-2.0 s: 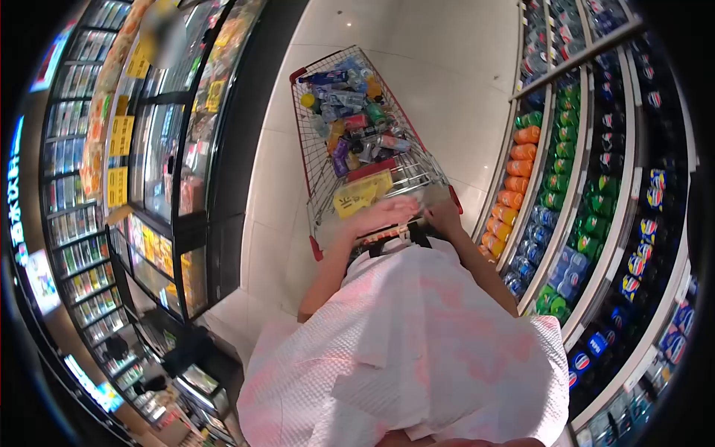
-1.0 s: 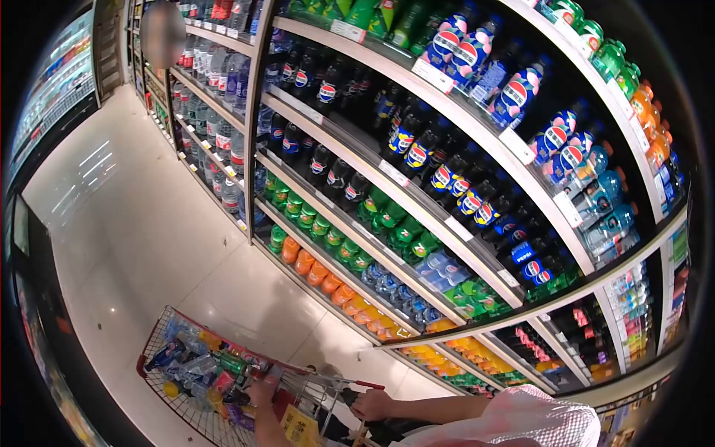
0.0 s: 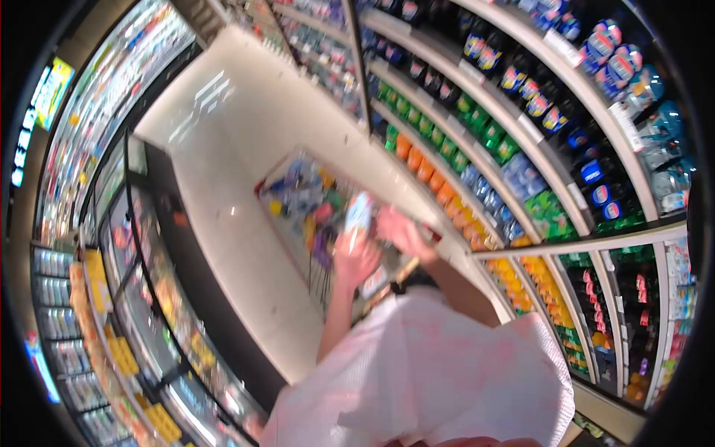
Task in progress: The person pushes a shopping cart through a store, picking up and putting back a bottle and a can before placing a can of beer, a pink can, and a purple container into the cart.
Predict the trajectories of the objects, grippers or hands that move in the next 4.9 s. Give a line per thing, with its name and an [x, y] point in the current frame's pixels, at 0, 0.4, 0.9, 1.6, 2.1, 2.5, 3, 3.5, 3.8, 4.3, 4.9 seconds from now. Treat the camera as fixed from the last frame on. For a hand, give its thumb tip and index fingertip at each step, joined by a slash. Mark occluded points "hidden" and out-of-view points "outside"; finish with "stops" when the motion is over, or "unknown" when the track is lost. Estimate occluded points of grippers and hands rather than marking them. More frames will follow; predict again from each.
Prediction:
wire shopping cart with red trim: [330, 223] [330, 223] [338, 209] [338, 207] [345, 205] [353, 206] [356, 210] [368, 217] [358, 211] [375, 223] [367, 217]
pink and light blue peach drink can: [357, 221] [410, 227] [435, 257] [484, 280] [512, 293] [590, 311] [579, 351] [547, 357] [530, 359] [507, 362] [474, 374]
left hand: [341, 231]/[359, 242] [390, 232]/[413, 237] [396, 270]/[390, 254] [384, 272]/[380, 266] [382, 270]/[377, 265] [382, 271]/[375, 268] [380, 269]/[371, 264] [388, 275]/[383, 259] [374, 272]/[370, 258] [391, 284]/[380, 285] [382, 279]/[375, 270]
right hand: [395, 210]/[377, 212] [423, 205]/[401, 208] [424, 245]/[427, 240] [451, 303]/[451, 306] [514, 279]/[516, 277] [596, 305]/[593, 291] [582, 343]/[581, 334] [444, 383]/[443, 382] [454, 378]/[452, 381] [503, 352]/[510, 353] [472, 364]/[469, 371]

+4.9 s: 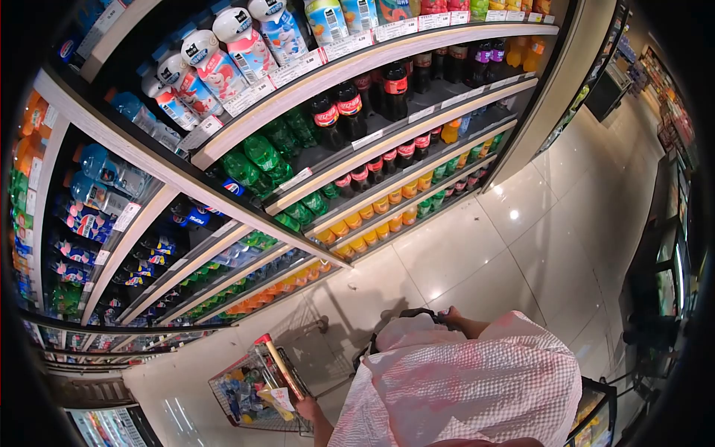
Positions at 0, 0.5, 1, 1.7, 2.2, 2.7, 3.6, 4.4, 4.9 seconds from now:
wire shopping cart with red trim: [254, 391] [254, 392] [257, 395] [243, 404] [227, 413] [213, 410] [199, 396] [184, 389] [176, 389]
pink and light blue peach drink can: [444, 316] [432, 299] [413, 301] [385, 302] hidden hidden [242, 339] [236, 339] [221, 340]
left hand: [304, 397]/[297, 398] [303, 394]/[295, 394] [307, 394]/[306, 399] [297, 400]/[299, 403] [275, 409]/[278, 411] [258, 411]/[260, 413] [246, 412]/[249, 415] [226, 416]/[228, 418] [213, 412]/[217, 414]
right hand: [432, 317]/[446, 314] [423, 306]/[433, 291] [424, 304]/[434, 300] [380, 315]/[378, 298] [339, 345]/[336, 329] [318, 345]/[319, 331] [241, 351]/[240, 335] [236, 349]/[236, 336] [219, 348]/[219, 333]

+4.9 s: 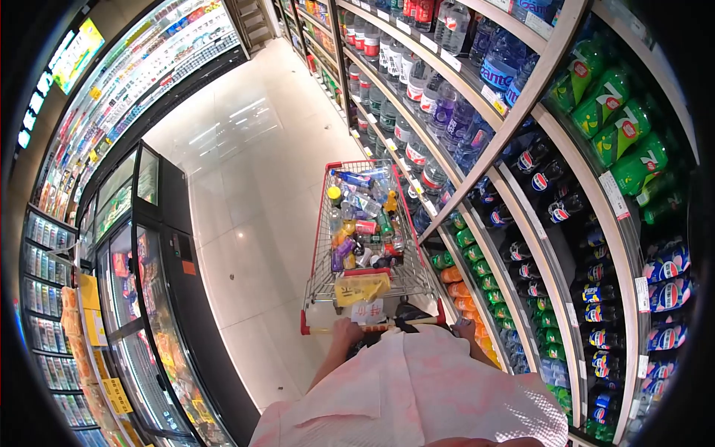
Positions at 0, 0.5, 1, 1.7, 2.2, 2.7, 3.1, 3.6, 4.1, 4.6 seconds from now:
wire shopping cart with red trim: [364, 237] [366, 228] [369, 221] [367, 215] [356, 196] [337, 153] [323, 130] [303, 107] [289, 85] [282, 71]
pink and light blue peach drink can: [460, 327] [466, 258] [457, 208] [449, 201] [416, 187] [391, 164] [378, 153] [357, 126] [337, 100] [319, 81]
left hand: [357, 331]/[353, 331] [366, 321]/[359, 320] [368, 315]/[356, 308] [341, 297]/[336, 299] [336, 277]/[332, 283] [319, 224]/[316, 230] [303, 190]/[301, 196] [283, 158]/[281, 164] [267, 130]/[265, 136] [259, 111]/[257, 116]
right hand: [450, 325]/[465, 319] [472, 242]/[468, 241] [478, 181]/[454, 180] [466, 175]/[449, 176] [425, 164]/[411, 167] [391, 147]/[389, 151] [373, 142]/[382, 143] [350, 129]/[357, 123] [331, 101]/[339, 99] [314, 83]/[322, 79]

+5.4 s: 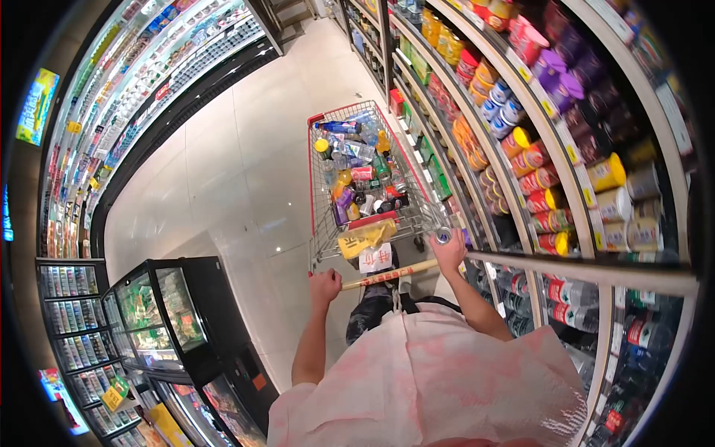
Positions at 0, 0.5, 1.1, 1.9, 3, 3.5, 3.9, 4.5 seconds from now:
wire shopping cart with red trim: [361, 181] [326, 100] [304, 49] [288, 12] [284, 1] [284, 2] stops
pink and light blue peach drink can: [444, 237] [404, 133] [365, 61] [328, 17] [318, 5] [322, 3] outside outside
left hand: [336, 272]/[333, 277] [306, 171]/[304, 177] [287, 98]/[286, 104] [270, 47]/[269, 51] [265, 29]/[264, 34] stops
right hand: [434, 235]/[449, 232] [394, 135]/[407, 131] [358, 63]/[368, 60] [324, 19]/[332, 14] [312, 6]/[324, 2] [315, 3]/[324, 2] outside outside

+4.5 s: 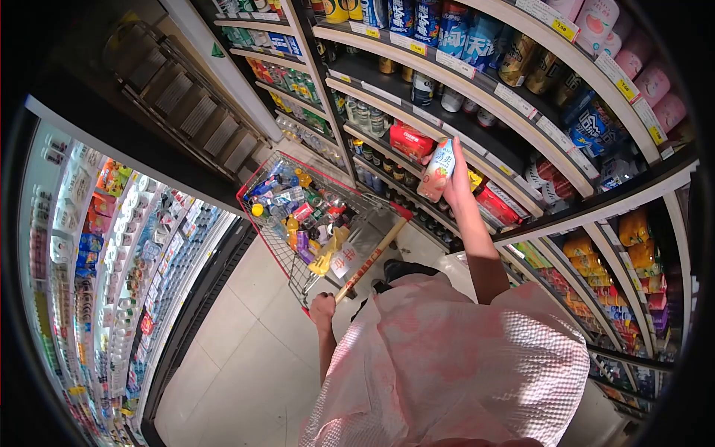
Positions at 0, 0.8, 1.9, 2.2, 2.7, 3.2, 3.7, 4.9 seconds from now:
pink and light blue peach drink can: [437, 170] [438, 154] [476, 66] [503, 28] outside outside outside outside
right hand: [457, 138]/[439, 147] [462, 117]/[442, 127] [501, 22]/[475, 32] outside unknown

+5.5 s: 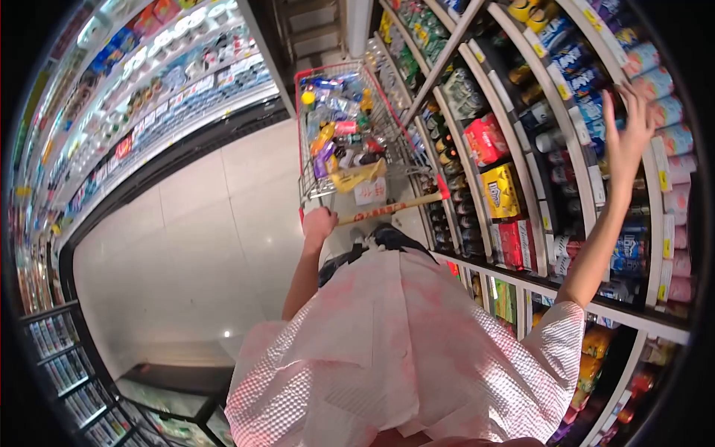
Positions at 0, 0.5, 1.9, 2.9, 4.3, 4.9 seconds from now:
wire shopping cart with red trim: [349, 140] [347, 149] [369, 156] [396, 199] [371, 340] [326, 399]
green Heineken beer can: [363, 123] [363, 123] [433, 135] [482, 354] [407, 442] outside
left hand: [334, 214]/[327, 219] [341, 232]/[335, 238] [357, 256]/[352, 258] [357, 263]/[350, 266] [354, 364]/[346, 359] [329, 413]/[316, 407]
right hand: [604, 96]/[614, 85] [387, 173]/[389, 166] [441, 163]/[447, 145] [492, 339]/[480, 332] [405, 433]/[414, 431] outside/[404, 445]

